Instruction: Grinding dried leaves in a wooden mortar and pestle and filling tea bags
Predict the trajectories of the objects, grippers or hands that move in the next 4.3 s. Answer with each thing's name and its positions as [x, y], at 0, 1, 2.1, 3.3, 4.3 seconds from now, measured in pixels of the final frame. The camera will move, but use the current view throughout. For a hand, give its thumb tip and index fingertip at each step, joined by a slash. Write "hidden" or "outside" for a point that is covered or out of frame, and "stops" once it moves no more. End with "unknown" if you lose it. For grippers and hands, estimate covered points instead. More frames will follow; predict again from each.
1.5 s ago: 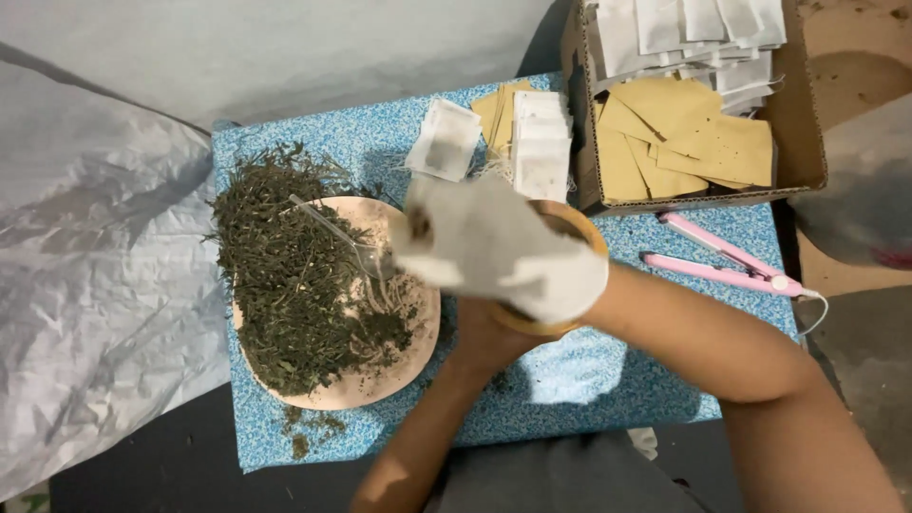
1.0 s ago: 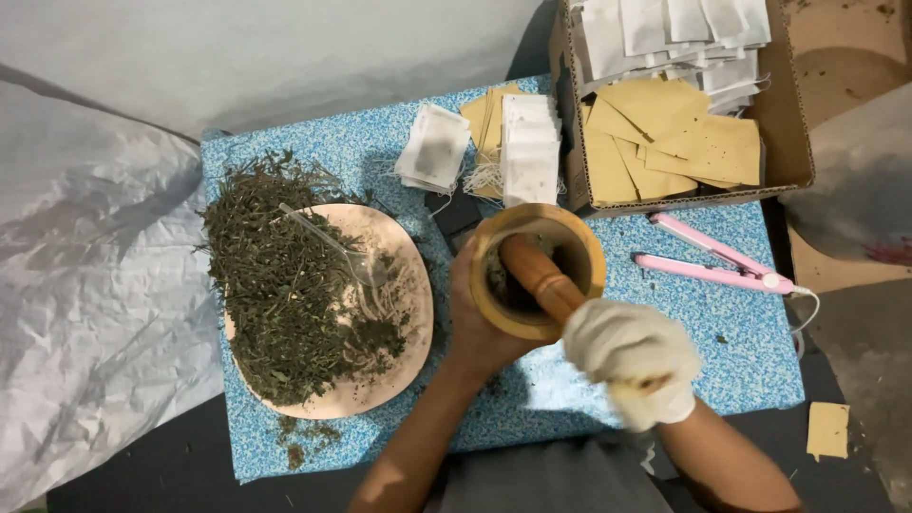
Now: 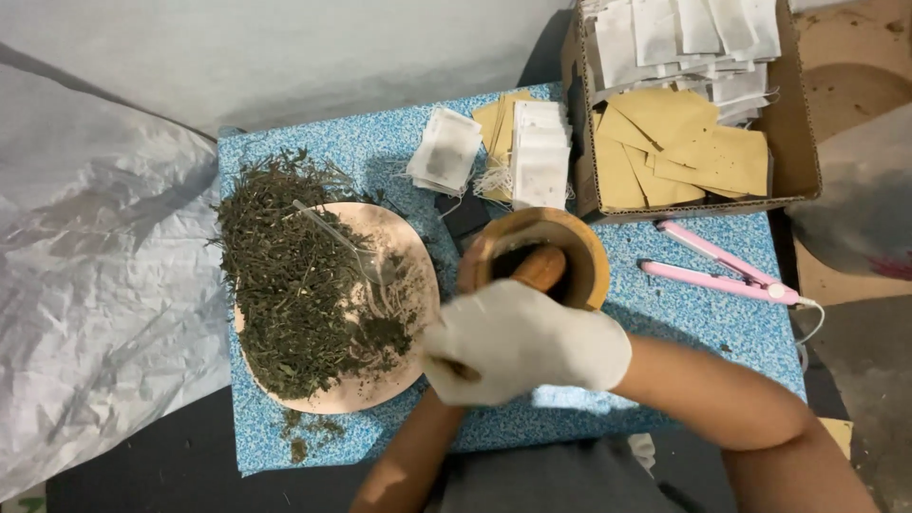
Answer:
wooden pestle: [510, 302] [562, 240] [592, 286] [567, 321] [499, 300]
left hand: [521, 305]/[507, 253] [578, 320]/[501, 229] [573, 310]/[493, 229] [549, 305]/[477, 239] [494, 303]/[486, 300]
right hand: [437, 369]/[469, 361] [611, 148]/[601, 177] [670, 305]/[653, 325] [551, 397]/[566, 400] [426, 318]/[441, 301]

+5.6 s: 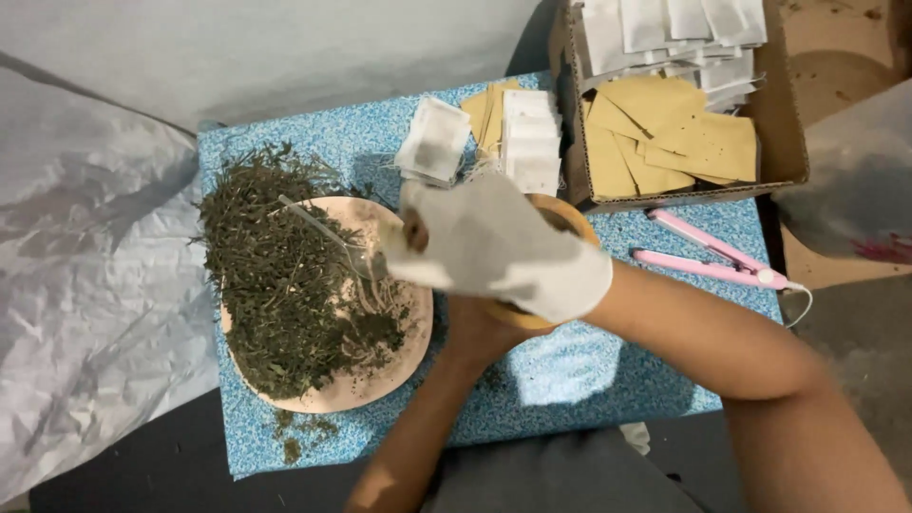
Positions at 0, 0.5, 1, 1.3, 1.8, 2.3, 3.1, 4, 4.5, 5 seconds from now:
wooden pestle: [428, 235] [509, 304] [534, 307] [535, 305] [581, 272] [556, 282] [581, 250] [586, 250] [561, 261] [577, 261]
left hand: [569, 310]/[508, 224] [498, 250]/[512, 216] [554, 287]/[515, 212] [548, 301]/[466, 219] [574, 307]/[480, 222] [591, 296]/[491, 234] [573, 293]/[492, 197] [564, 296]/[487, 211] [573, 302]/[498, 210] [563, 298]/[490, 206]
right hand: [411, 239]/[421, 230] [433, 364]/[460, 356] [498, 402]/[508, 390] [508, 381]/[499, 366] [551, 276]/[579, 254] [528, 296]/[554, 280] [570, 268]/[541, 238] [553, 275]/[550, 244] [542, 279]/[520, 248] [544, 287]/[529, 258]

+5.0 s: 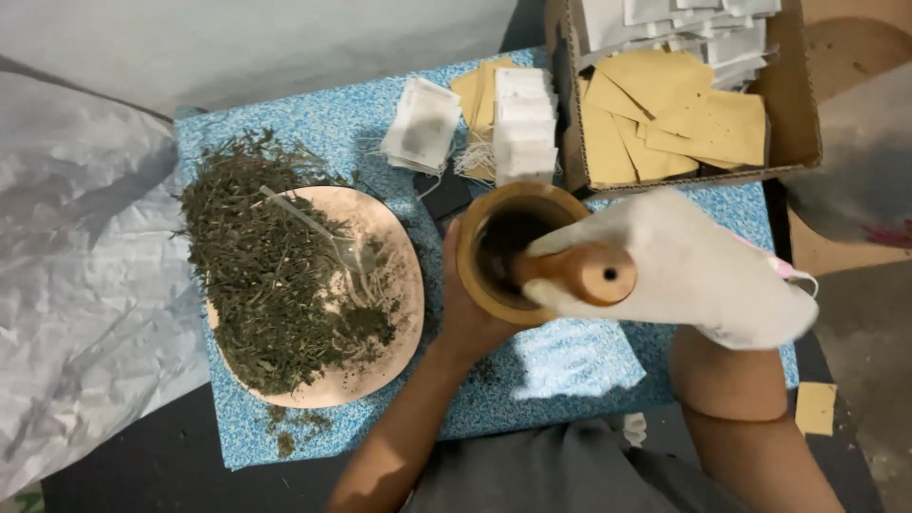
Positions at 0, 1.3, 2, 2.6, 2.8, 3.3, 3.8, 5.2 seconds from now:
wooden pestle: [574, 271] [558, 291] [562, 278] [562, 263] [580, 275] [573, 254] [579, 268] [609, 293]
wooden mortar: [524, 254] [525, 250] [530, 256] [529, 260] [529, 254] [531, 262] [536, 270] [523, 286]
left hand: [560, 303]/[484, 206] [554, 310]/[460, 220] [560, 311]/[479, 210] [579, 299]/[511, 203] [564, 306]/[482, 207] [574, 299]/[498, 213] [580, 307]/[514, 221] [559, 331]/[437, 244]
right hand: [539, 298]/[523, 267] [543, 309]/[516, 262] [548, 292]/[525, 254] [559, 277]/[530, 241] [555, 302]/[531, 272] [538, 286]/[533, 233] [547, 292]/[554, 244] [575, 257]/[600, 248]

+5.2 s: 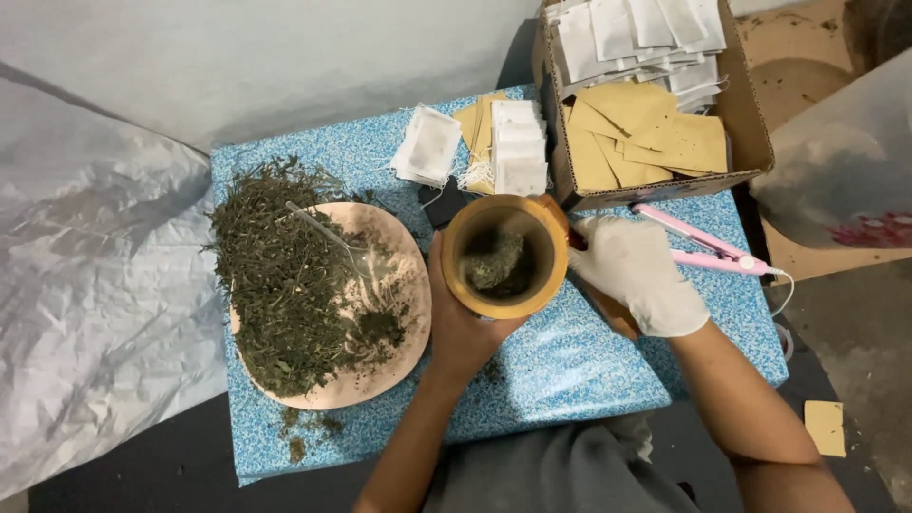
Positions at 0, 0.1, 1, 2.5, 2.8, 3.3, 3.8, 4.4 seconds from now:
clear plastic spoon: [343, 244] [343, 244] [329, 236] [366, 167] [466, 178] [585, 219] [690, 201] [509, 238]
white empty tea bag: [520, 168] [520, 168] [520, 168] [550, 134] [556, 152] [536, 210] [488, 223] [388, 228]
left hand: [540, 302]/[431, 228] [542, 303]/[432, 228] [349, 247]/[338, 268] [402, 206]/[409, 195] [538, 209]/[511, 179] [548, 242]/[545, 201] [502, 218]/[481, 211] [405, 212]/[374, 176]
right hand: [556, 249]/[580, 244] [560, 250]/[583, 242] [587, 234]/[606, 228] [589, 132]/[589, 128] [605, 149]/[601, 157] [527, 260]/[534, 194] [702, 188]/[689, 180] [510, 259]/[500, 238]

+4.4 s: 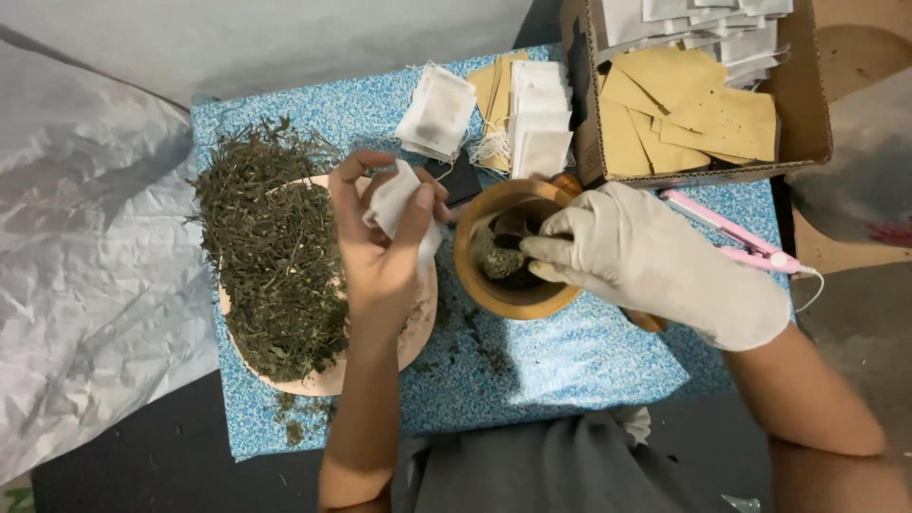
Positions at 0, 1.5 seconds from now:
clear plastic spoon: [549, 238] [640, 233]
white empty tea bag: [403, 209] [492, 251]
left hand: [432, 202]/[398, 157] [521, 250]/[502, 218]
right hand: [546, 261]/[538, 237] [719, 206]/[719, 209]

